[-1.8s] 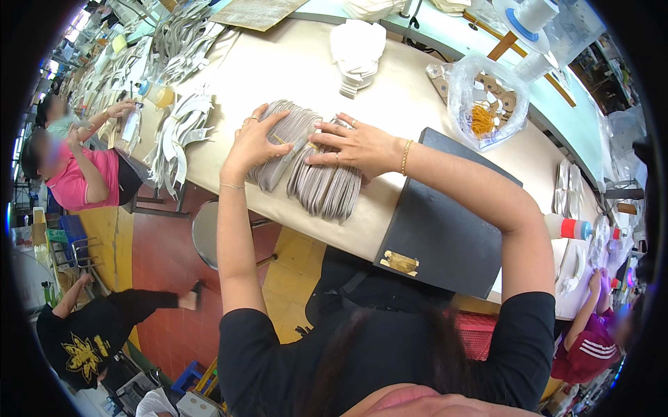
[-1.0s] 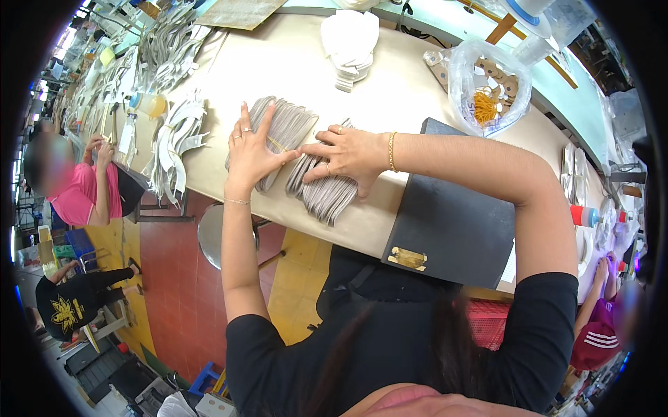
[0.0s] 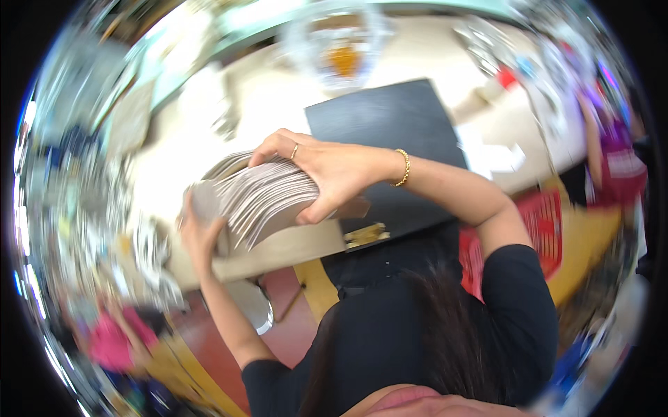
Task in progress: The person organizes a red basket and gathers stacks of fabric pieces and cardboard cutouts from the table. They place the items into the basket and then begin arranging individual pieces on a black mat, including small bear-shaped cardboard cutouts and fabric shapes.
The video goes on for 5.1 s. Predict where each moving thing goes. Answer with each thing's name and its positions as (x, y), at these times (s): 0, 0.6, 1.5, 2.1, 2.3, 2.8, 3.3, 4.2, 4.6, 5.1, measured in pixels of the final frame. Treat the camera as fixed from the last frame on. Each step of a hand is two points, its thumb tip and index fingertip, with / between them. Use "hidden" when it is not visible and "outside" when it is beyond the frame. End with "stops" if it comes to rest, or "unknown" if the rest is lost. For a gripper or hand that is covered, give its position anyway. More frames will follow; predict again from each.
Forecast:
banded stack of gray fabric pieces: (273, 198) (526, 248) (463, 245) (468, 250) (470, 251) (475, 255) stops
banded stack of gray fabric pieces: (207, 203) (240, 166) (468, 153) (496, 246) (489, 251) (501, 238) (492, 232) (510, 224) (520, 223) (533, 224)
left hand: (220, 219)/(187, 190) (263, 186)/(236, 122) (468, 203)/(512, 142) (499, 263)/(524, 259) (489, 265)/(507, 267) (506, 247)/(527, 248) (485, 243)/(498, 225) (473, 246)/(483, 224) (484, 255)/(488, 238) (579, 334)/(573, 384)
right hand: (311, 219)/(264, 164) (524, 243)/(543, 242) (454, 255)/(473, 237) (500, 288)/(535, 249) (491, 280)/(526, 256) (481, 253)/(505, 242) (482, 239)/(504, 226) (513, 219)/(519, 227) (530, 219)/(542, 224) (484, 182)/(502, 169)

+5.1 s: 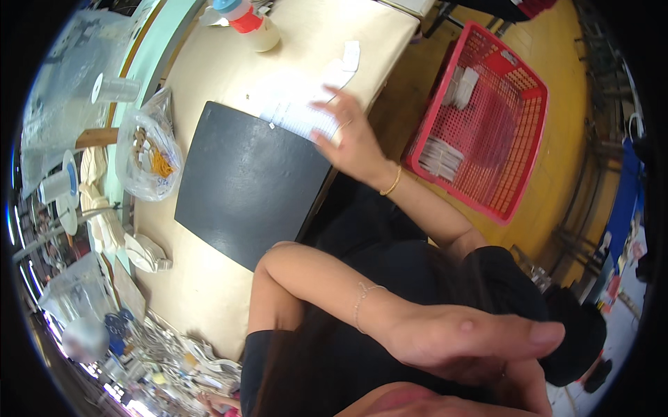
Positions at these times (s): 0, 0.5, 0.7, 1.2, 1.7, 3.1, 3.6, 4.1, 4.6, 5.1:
stack of metallic fabric pieces with tan backs: hidden hidden outside outside outside (229, 191) (230, 202) (253, 241) (225, 203) (229, 217)
yellow rubber band: hidden hidden hidden hidden hidden (218, 198) (219, 211) (223, 146) (230, 97) (230, 97)
left hand: (545, 315)/(539, 416) (465, 330)/outside (355, 316)/outside (150, 207)/outside (146, 243)/outside (242, 190)/(234, 181) (244, 201)/(239, 183) (259, 242)/(257, 206) (233, 199)/(214, 193) (150, 241)/(144, 256)
right hand: (319, 131)/(316, 102) (294, 36)/(286, 22) outside outside outside (255, 174)/(248, 169) (269, 191)/(268, 185) (273, 100)/(278, 103) (265, 81)/(264, 68) (184, 204)/(177, 199)

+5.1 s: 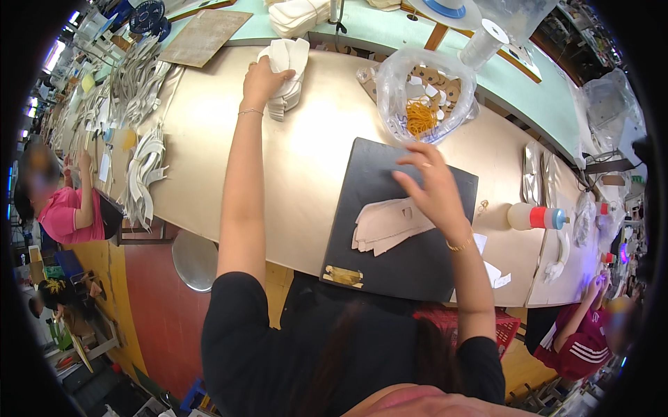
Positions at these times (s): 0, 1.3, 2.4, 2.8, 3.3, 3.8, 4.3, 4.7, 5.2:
banded stack of white fabric pieces: (285, 76) (282, 80) (287, 81) (289, 81) (282, 80) (278, 121) (349, 212) (416, 250) (419, 243)
left hand: (293, 74)/(265, 61) (268, 79)/(265, 75) (283, 66)/(266, 49) (281, 55)/(267, 47) (279, 65)/(278, 69) (287, 130)/(274, 97) (313, 193)/(348, 178) (382, 222)/(400, 215) (380, 215)/(384, 194)
right hand: (402, 174)/(405, 162) (273, 64)/(282, 63) (297, 52)/(297, 42) (292, 50)/(310, 39) (278, 63)/(298, 60) (275, 108)/(300, 80) (384, 241)/(383, 222) (424, 283)/(432, 281) (449, 274)/(457, 272)

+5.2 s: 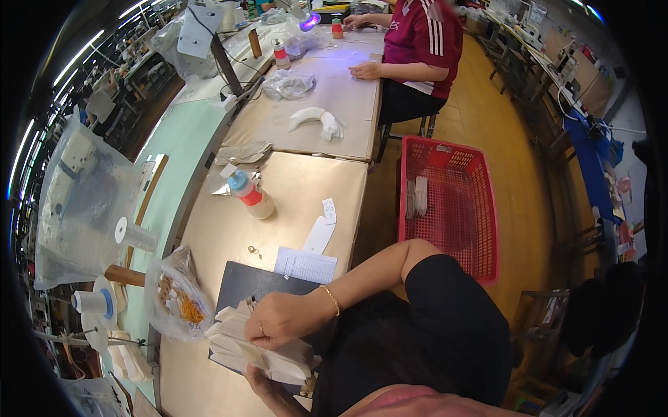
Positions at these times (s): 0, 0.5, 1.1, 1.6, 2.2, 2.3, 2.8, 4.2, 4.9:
banded stack of white fabric pieces: (256, 349) (269, 343) (317, 332) (335, 344) (319, 347) (315, 346) (307, 343) (294, 325) (359, 279)
left hand: (250, 362)/(249, 342) (256, 348)/(254, 330) (293, 333)/(297, 317) (312, 345)/(310, 323) (287, 355)/(290, 342) (295, 364)/(295, 350) (319, 368)/(311, 364) (296, 338)/(266, 317) (368, 290)/(329, 265)
right hand: (260, 345)/(259, 337) (273, 346)/(268, 332) (263, 318)/(262, 322) (284, 300)/(277, 311) (282, 327)/(273, 329) (277, 322)/(268, 327) (271, 311)/(265, 324) (318, 340)/(285, 278) (360, 268)/(346, 239)

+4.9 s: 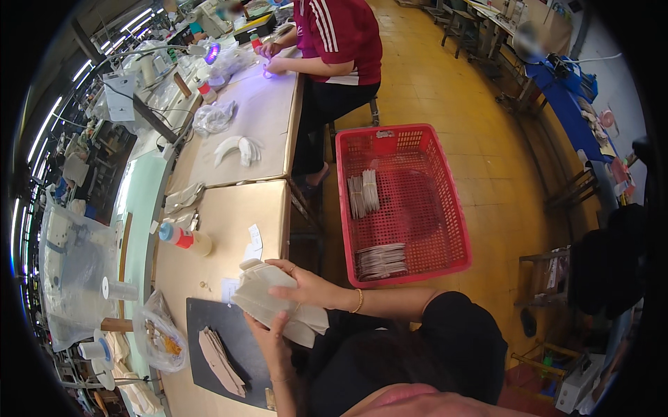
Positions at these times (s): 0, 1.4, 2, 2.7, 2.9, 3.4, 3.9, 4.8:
banded stack of white fabric pieces: (278, 302) (411, 226) (409, 244) (413, 247) (414, 246) (414, 236) (389, 238) (359, 249)
left hand: (281, 313)/(251, 291) (296, 299)/(279, 278) (311, 301)/(300, 286) (305, 303)/(296, 289) (306, 300)/(297, 288) (310, 301)/(302, 289) (312, 303)/(303, 291) (240, 360)/(199, 358)
right hand: (270, 294)/(265, 264) (418, 208)/(419, 211) (407, 228)/(417, 232) (409, 230)/(414, 233) (409, 229)/(416, 231) (403, 224)/(412, 216) (375, 229)/(375, 221) (300, 172)/(298, 168)

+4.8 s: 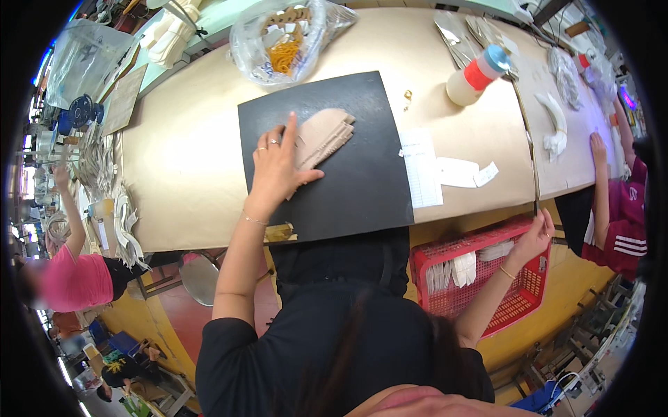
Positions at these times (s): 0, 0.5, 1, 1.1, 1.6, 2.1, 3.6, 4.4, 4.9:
stack of metallic fabric pieces with tan backs: (316, 141) (300, 154) (256, 121) (255, 129) (263, 151) stops
clear plastic bag of cardboard cutouts and rubber bands: (282, 40) (282, 40) (282, 40) (282, 40) (294, 40) (289, 45) (292, 50) (289, 52) (288, 47)
small purple thread snips: hidden hidden hidden hidden hidden hidden hidden (277, 49) (406, 96)
left hand: (312, 166)/(289, 109) (311, 159)/(305, 126) (261, 121)/(259, 103) (249, 126)/(250, 112) (216, 142)/(200, 132) (282, 86)/(280, 83) (294, 57)/(289, 40) (295, 110)/(291, 67) (294, 51)/(288, 37)
right hand: (539, 216)/(541, 211) (370, 164)/(367, 156) (343, 84)/(339, 74) (313, 67)/(308, 54) (311, 74)/(305, 64) (299, 82)/(300, 72) (306, 44)/(305, 33) (274, 35)/(285, 31) (394, 81)/(404, 75)

